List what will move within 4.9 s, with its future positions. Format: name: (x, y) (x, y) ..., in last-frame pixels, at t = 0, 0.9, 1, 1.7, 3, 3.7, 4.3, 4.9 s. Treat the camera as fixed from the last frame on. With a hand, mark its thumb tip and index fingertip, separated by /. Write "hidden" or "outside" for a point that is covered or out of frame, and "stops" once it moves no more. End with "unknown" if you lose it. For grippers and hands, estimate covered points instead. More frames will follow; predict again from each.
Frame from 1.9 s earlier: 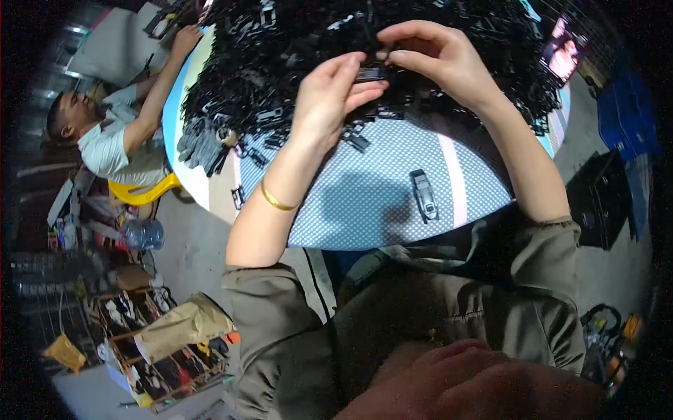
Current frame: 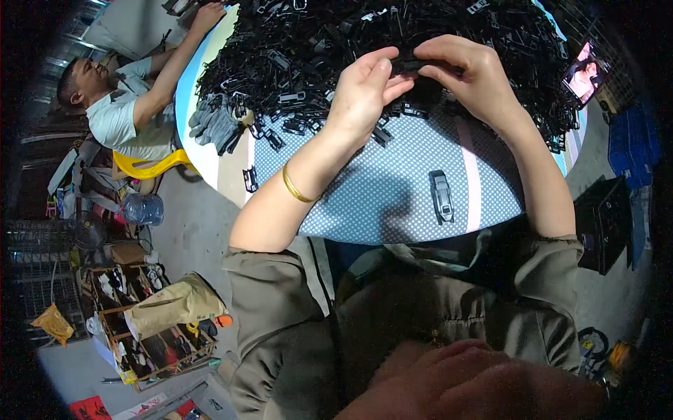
black plastic buckle: (406, 64) (342, 21) (347, 22) (386, 53) (395, 61) (463, 180) (467, 194) (467, 194)
black plastic buckle: hidden hidden hidden hidden hidden hidden (382, 56) (402, 66)
left hand: (382, 59)/(393, 53) (323, 22)/(326, 14) (326, 22)/(330, 14) (362, 47)/(373, 42) (394, 63)/(394, 43) (452, 171)/(467, 145) (389, 63)/(379, 49) (398, 59)/(400, 61)
right hand: (426, 69)/(418, 50) (399, 85)/(394, 68) (392, 92)/(388, 74) (423, 47)/(423, 37) (413, 65)/(406, 53) (427, 111)/(431, 99) (417, 58)/(428, 52) (416, 62)/(413, 46)

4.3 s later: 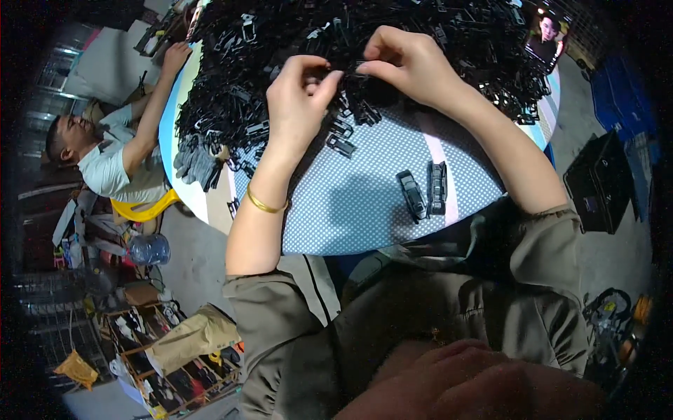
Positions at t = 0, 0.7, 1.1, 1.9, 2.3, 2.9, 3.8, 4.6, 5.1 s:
black plastic buckle: (328, 71) (347, 77) (346, 87) (344, 71) (349, 74) (359, 83) (341, 64) (351, 78) (349, 71)
left hand: (336, 76)/(324, 65) (342, 71)/(347, 71) (331, 65)/(334, 69) (327, 72)/(333, 62) (332, 74)/(339, 58) (344, 80)/(340, 64) (321, 72)/(323, 57) (339, 78)/(341, 61) (351, 82)/(337, 51)
right hand: (361, 65)/(372, 56) (361, 69)/(354, 54) (370, 78)/(348, 67) (367, 60)/(367, 50) (364, 66)/(370, 61) (347, 42)/(344, 31) (360, 59)/(353, 42) (356, 71)/(355, 59) (345, 77)/(342, 60)

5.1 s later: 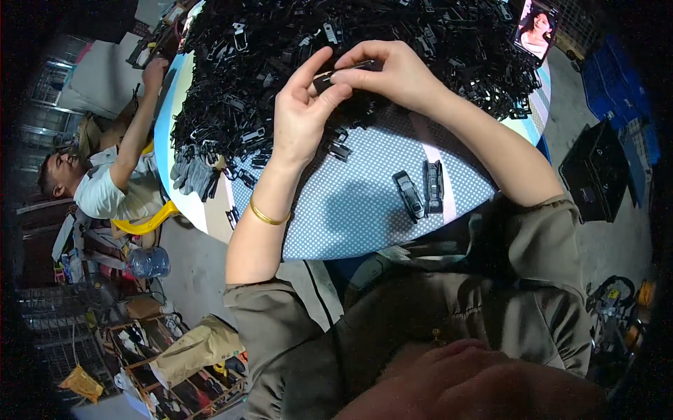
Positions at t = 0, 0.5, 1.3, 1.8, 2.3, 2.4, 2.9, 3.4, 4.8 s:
black plastic buckle: (343, 75) (338, 77) (418, 155) stops
black plastic buckle: hidden hidden (312, 117) (325, 116) (307, 83) (329, 72) (336, 86) (315, 62) (342, 78)
left hand: (346, 86)/(331, 55) (339, 86)/(332, 52) (297, 129)/(292, 106) (326, 124)/(311, 108) (310, 86)/(307, 80) (313, 79)/(318, 76) (321, 82)/(333, 76) (295, 70)/(303, 60) (326, 80)/(329, 65)
right hand: (339, 81)/(335, 64) (356, 60)/(335, 56) (375, 108)/(363, 95) (374, 89)/(356, 76) (362, 70)/(346, 59) (361, 75)/(346, 68) (360, 87)/(347, 78) (351, 85)/(333, 57) (352, 78)/(348, 66)

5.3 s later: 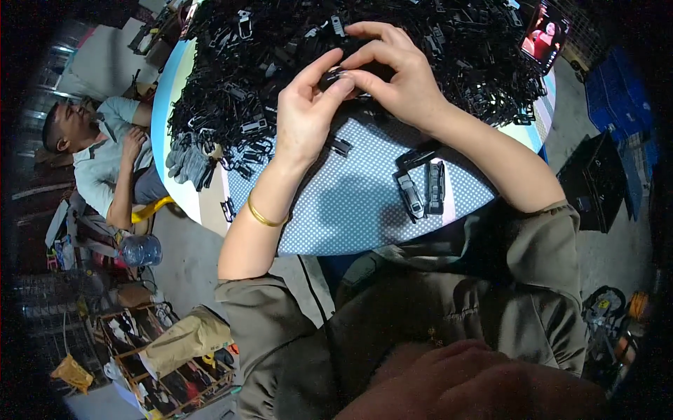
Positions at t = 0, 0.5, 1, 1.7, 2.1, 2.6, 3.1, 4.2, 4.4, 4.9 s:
black plastic buckle: (339, 78) (339, 66) (460, 198) (452, 191) stops
black plastic buckle: hidden hidden hidden (335, 84) (343, 69) (317, 50) (312, 69) (329, 73) (332, 73) (339, 73)
left hand: (346, 78)/(335, 54) (314, 74)/(314, 49) (429, 227)/(445, 204) (329, 86)/(329, 67) (331, 80)/(333, 50) (314, 65)/(305, 41) (323, 78)/(318, 59) (328, 80)/(303, 47) (331, 80)/(313, 54) (336, 78)/(337, 64)
right hand: (352, 74)/(350, 59) (361, 65)/(339, 50) (350, 139)/(328, 125) (343, 86)/(356, 75) (343, 75)/(348, 74) (359, 66)/(365, 57) (358, 57)/(358, 54) (340, 39)/(355, 33) (335, 28)/(344, 19) (342, 11)/(337, 2)

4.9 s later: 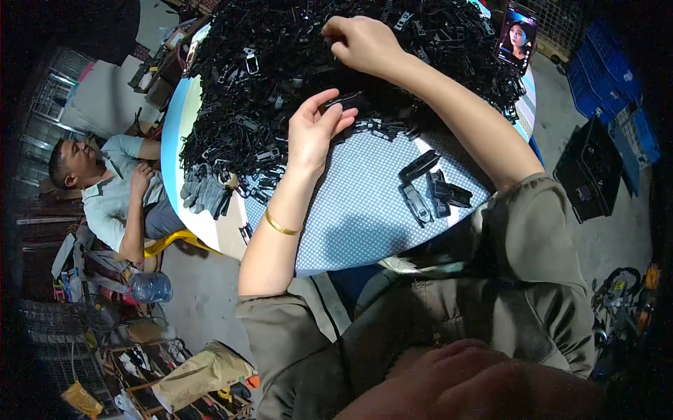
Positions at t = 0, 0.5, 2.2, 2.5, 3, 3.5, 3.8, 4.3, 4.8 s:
black plastic buckle: (341, 102) (339, 103) (337, 116) (344, 100) (344, 100) (342, 100) (344, 102) (383, 165) (382, 167)
left hand: (339, 106)/(337, 94) (328, 106)/(331, 95) (330, 104)/(341, 97) (326, 104)/(333, 94) (327, 104)/(328, 94) (336, 104)/(329, 90) (340, 102)/(334, 87) (389, 167)/(394, 157) (321, 90)/(329, 85)
right hand: (337, 44)/(332, 36) (352, 98)/(339, 77) (354, 131)/(349, 107) (357, 94)/(354, 82) (358, 98)/(355, 82) (353, 99)/(355, 96) (357, 104)/(368, 112) (354, 47)/(360, 39) (352, 90)/(343, 77)

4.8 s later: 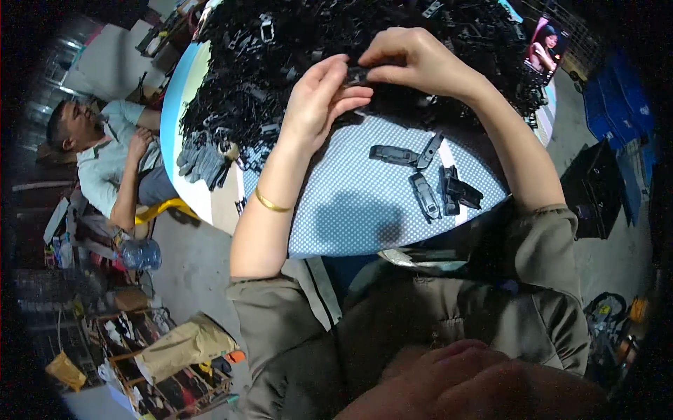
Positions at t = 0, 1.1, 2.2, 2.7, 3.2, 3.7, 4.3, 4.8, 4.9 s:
black plastic buckle: (355, 73) (344, 70) (356, 82) (380, 92) (373, 89) (362, 80) (370, 71) (348, 73) (349, 71)
left hand: (341, 65)/(348, 62) (323, 72)/(331, 66) (345, 79)/(355, 71) (361, 88)/(365, 80) (354, 85)/(355, 77) (342, 80)/(350, 74) (345, 75)/(350, 66) (347, 73)/(344, 55) (348, 72)/(348, 55)
right hand: (373, 70)/(365, 55) (396, 69)/(386, 58) (375, 84)/(365, 77) (356, 41)/(348, 27) (381, 52)/(380, 44) (381, 51)/(365, 18) (374, 84)/(356, 60) (367, 70)/(357, 59) (374, 55)/(360, 49)

